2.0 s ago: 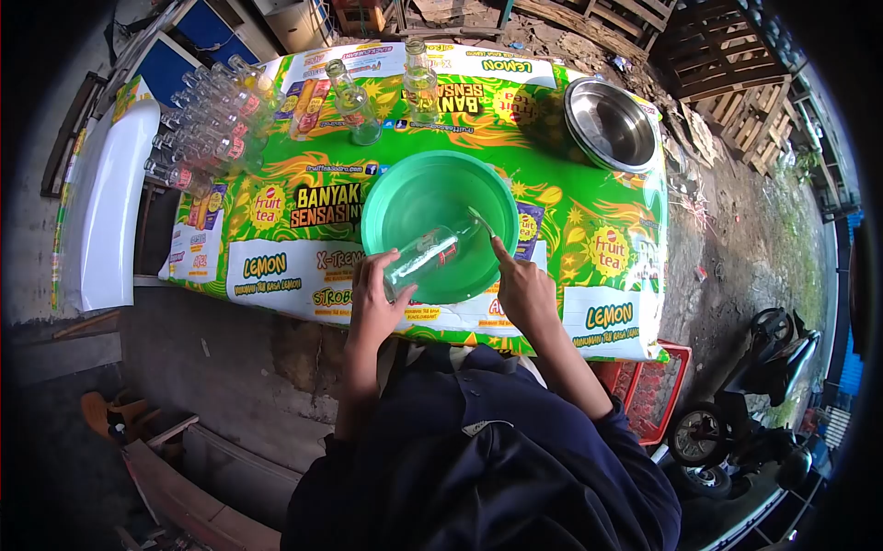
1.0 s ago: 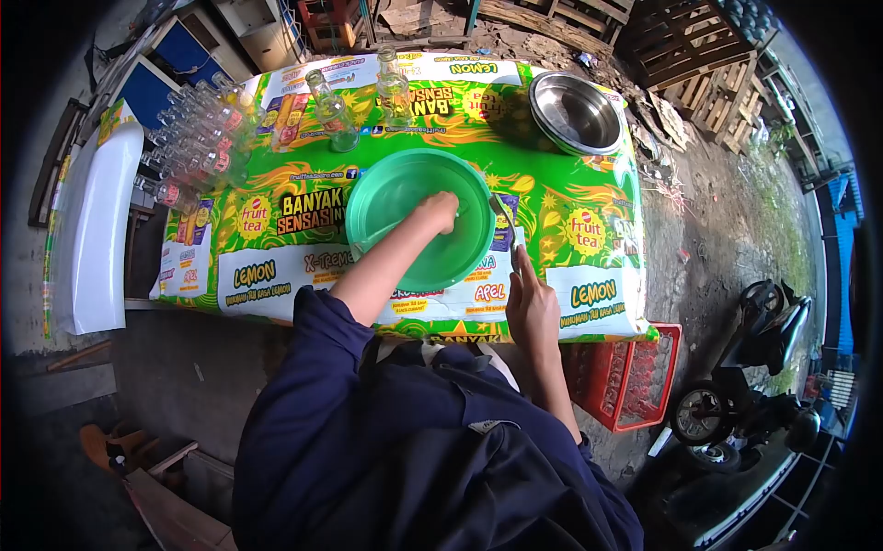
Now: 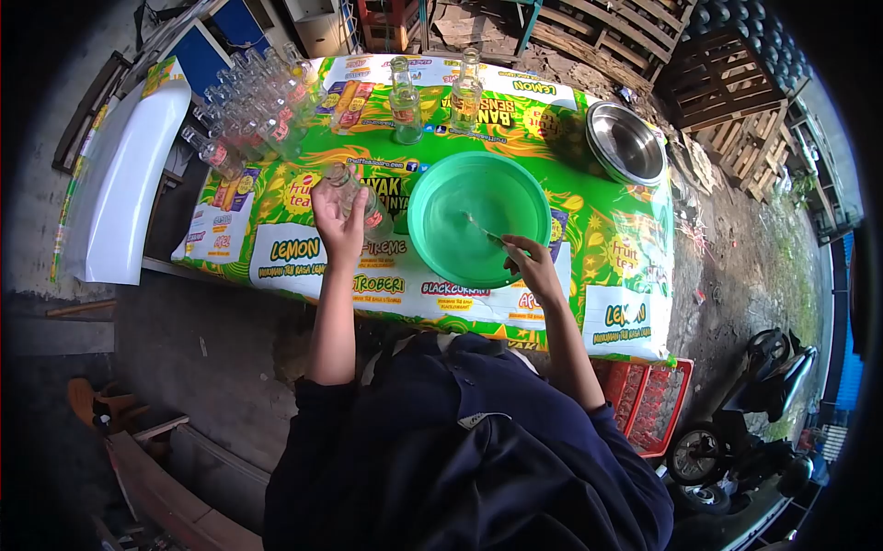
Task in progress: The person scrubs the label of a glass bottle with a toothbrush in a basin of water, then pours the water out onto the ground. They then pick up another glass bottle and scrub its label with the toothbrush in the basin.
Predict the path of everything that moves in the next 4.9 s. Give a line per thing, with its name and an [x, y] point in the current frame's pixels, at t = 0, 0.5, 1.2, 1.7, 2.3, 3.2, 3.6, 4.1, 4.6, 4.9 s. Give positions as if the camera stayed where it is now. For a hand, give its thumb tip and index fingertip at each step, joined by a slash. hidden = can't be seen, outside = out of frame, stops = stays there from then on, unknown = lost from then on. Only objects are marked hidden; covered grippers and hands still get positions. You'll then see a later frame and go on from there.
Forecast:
clear glass bottle with red label: [353, 197] [379, 183] [386, 188] [389, 187] [388, 188] [387, 184] [385, 181] stops
toothbrush: [497, 240] [508, 219] [453, 131] [362, 136] [370, 142] [365, 129] [375, 131] [373, 129] [368, 123] [365, 132]
left hand: [363, 191]/[336, 172] [400, 188]/[381, 170] [409, 200]/[386, 179] [410, 201]/[386, 178] [410, 200]/[389, 179] [406, 208]/[378, 169] [404, 192]/[375, 172] [409, 178]/[382, 164] [404, 194]/[376, 162] [410, 183]/[383, 162]
right hand: [506, 246]/[501, 240] [534, 217]/[536, 210] [504, 109]/[504, 109] [353, 141]/[362, 125] [349, 142]/[372, 129] [352, 112]/[372, 92] [360, 113]/[371, 102] [355, 122]/[374, 118] [354, 116]/[363, 95] [353, 128]/[358, 109]

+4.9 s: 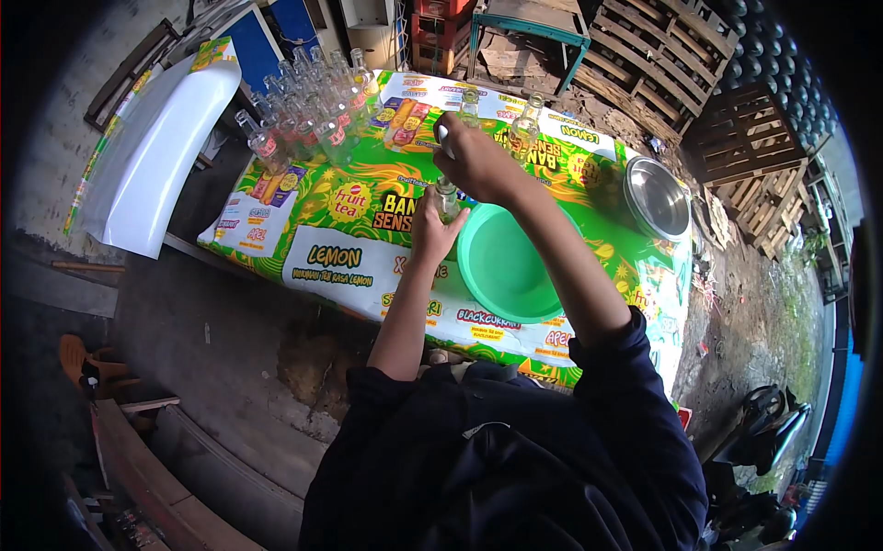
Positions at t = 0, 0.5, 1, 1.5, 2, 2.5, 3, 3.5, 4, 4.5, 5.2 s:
toothbrush: [446, 158] [450, 160] [457, 156] [459, 142] [452, 152] [448, 169] [450, 176] [480, 141] [566, 211] [545, 253] [484, 149]
right hand: [436, 152]/[442, 135] [441, 146]/[445, 130] [460, 134]/[466, 128] [463, 109]/[469, 104] [452, 135]/[459, 116] [438, 151]/[444, 143] [415, 138]/[424, 122] [474, 80]/[488, 103] [598, 202]/[602, 206] [568, 246]/[578, 248] [503, 119]/[521, 108]

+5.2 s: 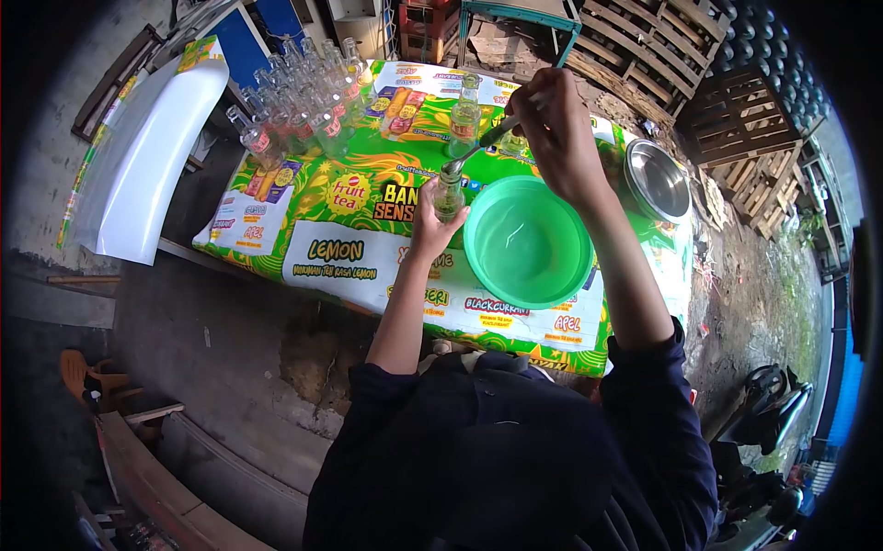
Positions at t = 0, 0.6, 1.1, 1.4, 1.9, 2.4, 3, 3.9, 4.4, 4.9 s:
toothbrush: [497, 132] [449, 170] [444, 172] [444, 164] [439, 160] [439, 157] [434, 173] [435, 158] [431, 152] [426, 161]
left hand: [468, 211]/[443, 179] [468, 214]/[446, 189] [466, 213]/[441, 182] [450, 222]/[434, 178] [465, 211]/[428, 181] [458, 204]/[417, 186] [459, 207]/[432, 184] [464, 195]/[418, 162] [461, 205]/[424, 172] [458, 197]/[427, 171]
right hand: [516, 101]/[533, 90] [434, 143]/[445, 133] [427, 143]/[429, 129] [428, 130]/[433, 121] [426, 125]/[431, 114] [429, 118]/[431, 105] [421, 145]/[419, 130] [414, 118]/[423, 105] [416, 124]/[418, 103] [412, 127]/[415, 109]

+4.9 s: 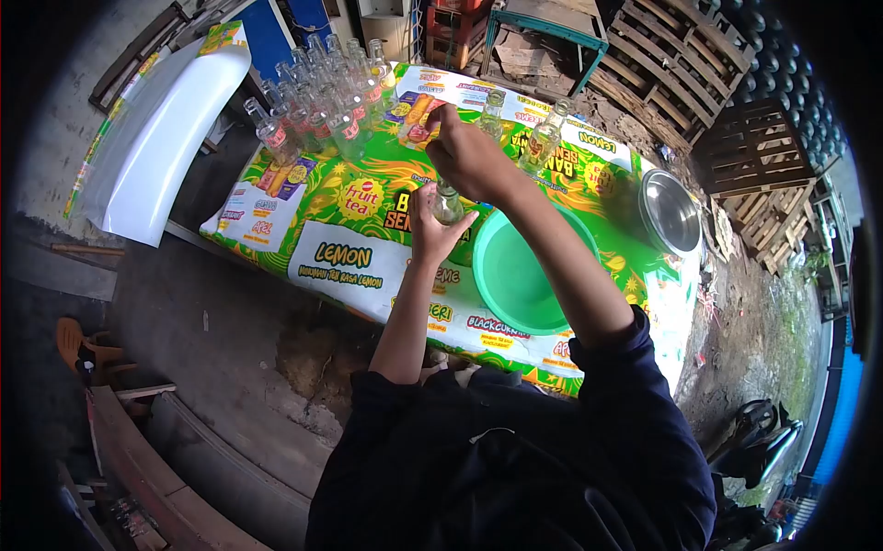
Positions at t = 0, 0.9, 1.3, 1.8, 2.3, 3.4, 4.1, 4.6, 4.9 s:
clear glass bottle with red label: [447, 204] [449, 197] [452, 200] [456, 188] [466, 179] [441, 206] [450, 228] stops
toothbrush: [444, 182] [446, 174] [465, 167] [472, 116] [510, 63] [570, 284] [574, 263] [546, 196] [467, 205]
left hand: [472, 216]/[443, 187] [464, 217]/[445, 192] [468, 221]/[448, 195] [470, 208]/[455, 183] [476, 205]/[464, 178] [464, 214]/[456, 195] [471, 244]/[458, 219] stops
right hand: [433, 145]/[438, 126] [456, 163]/[442, 158] [472, 168]/[469, 157] [478, 68]/[462, 55] [513, 20]/[515, 7] [606, 279]/[605, 295] [618, 261]/[609, 265] [590, 172]/[583, 176] [447, 173]/[466, 167]

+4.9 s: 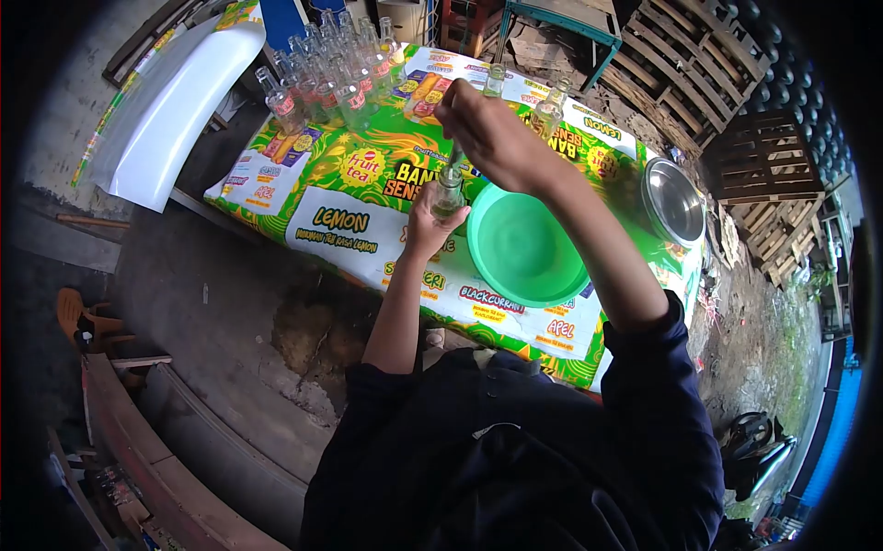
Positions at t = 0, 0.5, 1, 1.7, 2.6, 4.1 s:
clear glass bottle with red label: [447, 194] [447, 195] [449, 194] [449, 192] [450, 189] [406, 200]
toothbrush: [455, 150] [449, 158] [453, 149] [456, 147] [457, 148] [614, 201]
left hand: [467, 208]/[450, 187] [467, 208]/[449, 186] [469, 208]/[451, 186] [470, 206]/[451, 186] [470, 207]/[453, 188] [422, 200]/[417, 185]
right hand: [436, 117]/[456, 115] [418, 120]/[441, 120] [420, 109]/[455, 108] [440, 146]/[442, 145] [434, 135]/[458, 137] [639, 225]/[632, 220]

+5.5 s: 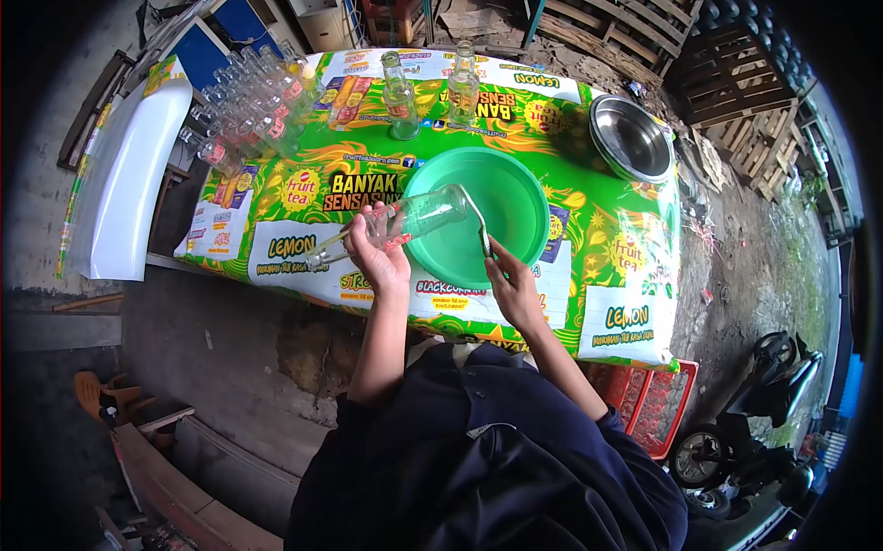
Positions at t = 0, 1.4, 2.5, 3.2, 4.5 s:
clear glass bottle with red label: [396, 225] [426, 259] [240, 388] [201, 329] [225, 314]
toothbrush: [483, 233] [504, 247] [481, 291] stops
left hand: [355, 218]/[355, 214] [389, 258]/[388, 253] [231, 387]/[230, 374] [258, 498]/[261, 492] [273, 460]/[269, 455]
right hand: [489, 266]/[490, 241] [510, 274]/[509, 250] [278, 385]/[252, 355] [203, 355]/[196, 338] [230, 343]/[227, 326]

